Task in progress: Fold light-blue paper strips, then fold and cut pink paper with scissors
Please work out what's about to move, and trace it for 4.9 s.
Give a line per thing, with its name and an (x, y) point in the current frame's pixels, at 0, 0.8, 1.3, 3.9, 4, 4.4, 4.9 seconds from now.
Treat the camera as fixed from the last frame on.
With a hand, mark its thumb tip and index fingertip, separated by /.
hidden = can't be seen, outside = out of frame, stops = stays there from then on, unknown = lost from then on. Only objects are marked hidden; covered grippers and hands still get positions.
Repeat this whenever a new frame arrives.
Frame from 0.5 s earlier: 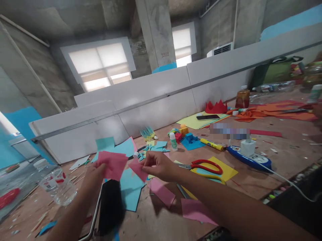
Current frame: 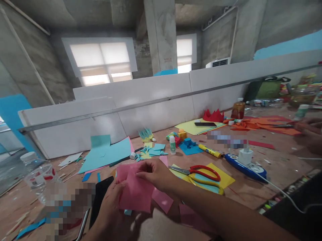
pink paper square: (135, 191) (133, 183) (135, 180) hidden hidden (84, 172) (84, 172)
right hand: (137, 176)/(139, 174) (132, 183)/(135, 161) (133, 187)/(135, 168) (129, 143)/(132, 143) (128, 142)/(131, 142) (129, 147)/(133, 146) (125, 137)/(127, 134)

